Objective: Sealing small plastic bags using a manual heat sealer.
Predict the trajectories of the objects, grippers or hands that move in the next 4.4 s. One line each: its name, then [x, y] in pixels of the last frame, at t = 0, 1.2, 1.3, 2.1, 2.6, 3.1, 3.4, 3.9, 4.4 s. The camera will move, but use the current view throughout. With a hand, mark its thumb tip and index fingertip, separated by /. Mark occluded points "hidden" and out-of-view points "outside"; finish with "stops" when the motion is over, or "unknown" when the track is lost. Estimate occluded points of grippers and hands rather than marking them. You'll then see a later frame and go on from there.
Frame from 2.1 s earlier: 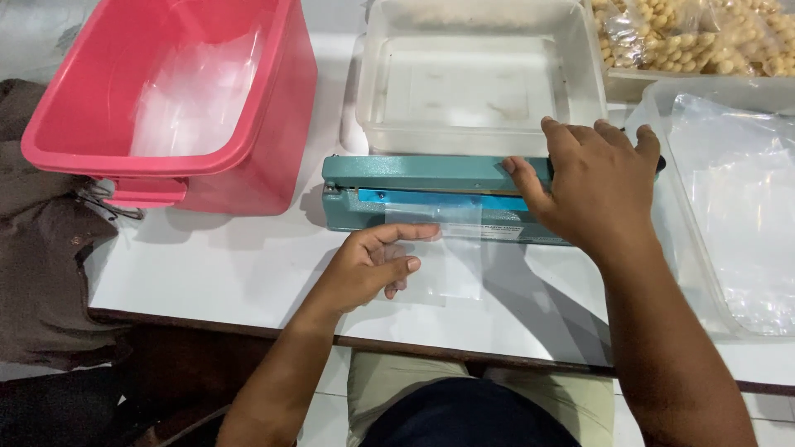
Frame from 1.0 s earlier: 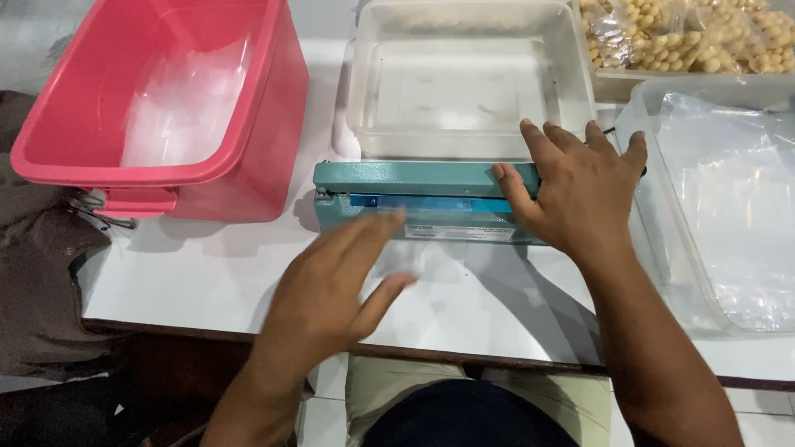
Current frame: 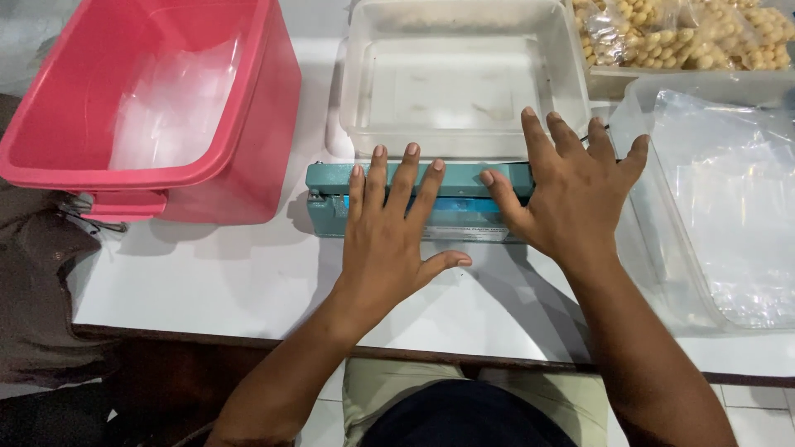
left hand: [474, 261]/[441, 160] [472, 261]/[441, 158] [471, 259]/[441, 157] [464, 262]/[442, 157] [475, 257]/[434, 163] [411, 273]/[388, 247] [409, 268]/[394, 251] stops

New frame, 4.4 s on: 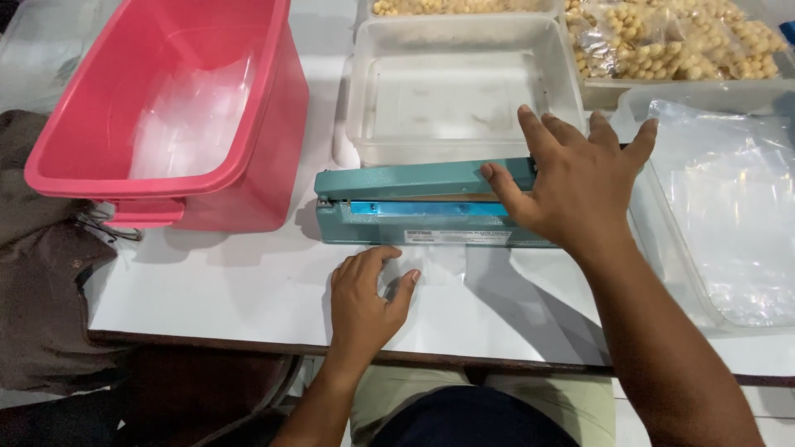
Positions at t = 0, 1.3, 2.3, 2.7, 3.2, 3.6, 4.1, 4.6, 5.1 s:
teal heat sealer arm with black handle: [475, 178] [493, 149] stops
small clear plastic bag: [422, 250] [421, 254] [427, 245] [428, 253] [455, 294] [478, 312] [490, 333] [492, 320] [496, 297]
left hand: [414, 275]/[400, 257] [392, 264]/[382, 259] [390, 259]/[393, 208] [394, 285]/[392, 219] [424, 337]/[395, 317] [452, 313]/[451, 305] [463, 334]/[463, 323] [448, 316]/[454, 302] [441, 287]/[452, 275]
right hand: [487, 166]/[526, 110] [508, 226]/[525, 212] [453, 245]/[465, 203] [464, 265]/[469, 213] [510, 290]/[526, 286] [532, 319]/[559, 289] [515, 316]/[511, 310] [529, 301]/[525, 298] [539, 283]/[535, 269]

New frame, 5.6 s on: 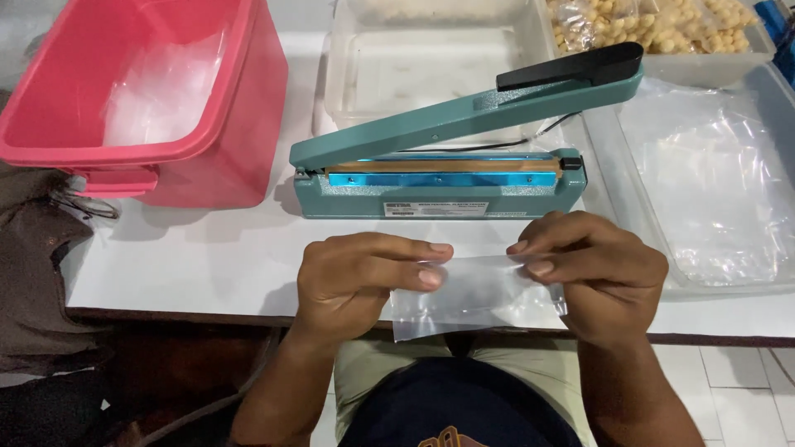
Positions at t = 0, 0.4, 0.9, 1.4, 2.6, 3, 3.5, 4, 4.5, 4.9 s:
small clear plastic bag: [477, 294] [478, 306] [481, 306] [472, 240] [667, 277] outside hidden hidden hidden hidden
left hand: [414, 270]/[432, 282] [412, 273]/[431, 296] [413, 271]/[430, 297] [422, 249]/[437, 224] [598, 288]/[611, 278] [562, 272]/[571, 249] [561, 284]/[575, 260] [444, 266]/[448, 239] [161, 111]/[169, 69] [147, 69]/[158, 76]
right hand: [544, 268]/[537, 274] [543, 287]/[544, 296] [545, 286]/[546, 293] [530, 246]/[536, 219] [685, 287]/[668, 274] outside [696, 241]/[682, 209] [626, 227]/[630, 191] [396, 278]/[384, 262] [400, 275]/[392, 259]

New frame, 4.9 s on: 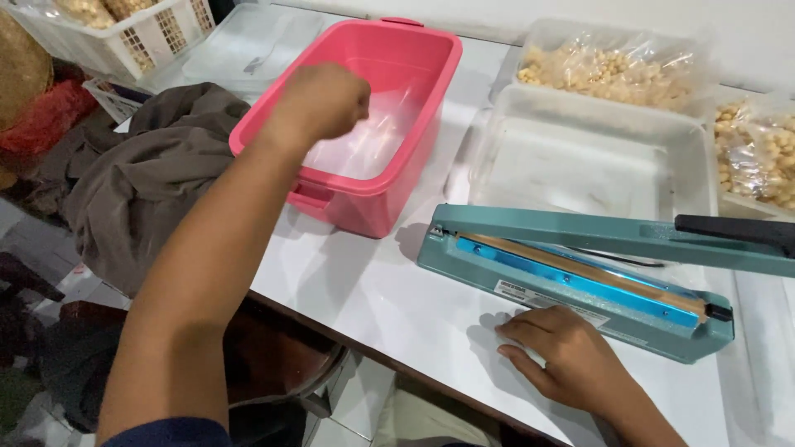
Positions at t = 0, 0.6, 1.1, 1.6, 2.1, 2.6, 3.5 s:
small clear plastic bag: [373, 128] [513, 141] [600, 300] [599, 278] [618, 279] [620, 285] [611, 283]
left hand: [353, 108]/[357, 114] [496, 145]/[497, 150] [564, 257]/[550, 264] [564, 270]/[542, 202] [572, 288]/[587, 239] [571, 302]/[594, 238] [599, 309]/[598, 292]
right hand: [503, 350]/[498, 331] [599, 329]/[605, 249] [652, 334]/[709, 263] [618, 326]/[667, 257] [666, 298]/[676, 269] [663, 310]/[690, 265] [614, 314]/[634, 291]

